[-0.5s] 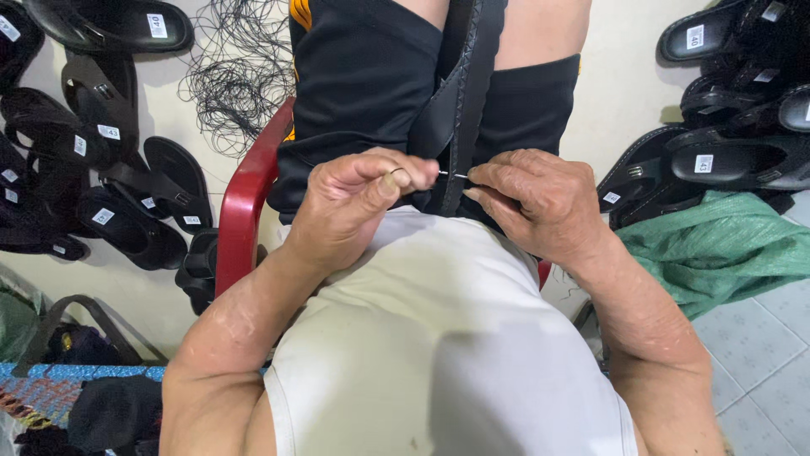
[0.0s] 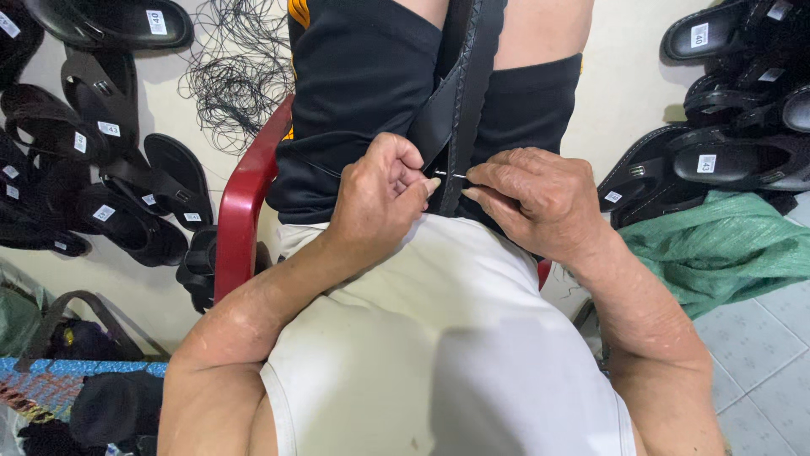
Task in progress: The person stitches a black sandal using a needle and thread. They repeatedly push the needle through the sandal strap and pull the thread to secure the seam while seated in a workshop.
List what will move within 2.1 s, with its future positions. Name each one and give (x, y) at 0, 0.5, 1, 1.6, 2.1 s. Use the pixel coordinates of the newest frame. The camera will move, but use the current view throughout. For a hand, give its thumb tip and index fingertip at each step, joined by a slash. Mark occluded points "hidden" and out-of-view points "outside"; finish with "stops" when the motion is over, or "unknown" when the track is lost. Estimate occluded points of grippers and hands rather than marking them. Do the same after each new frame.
stitching awl with brass handle: (463, 176) (502, 201) (510, 203) (556, 198) (504, 172)
left hand: (429, 184)/(417, 166) (440, 186)/(429, 161) (409, 188)/(411, 165) (420, 179)/(415, 167) (415, 199)/(411, 220)
right hand: (470, 183)/(467, 179) (510, 224)/(511, 208) (471, 194)/(480, 184) (502, 219)/(505, 224) (457, 171)/(453, 169)

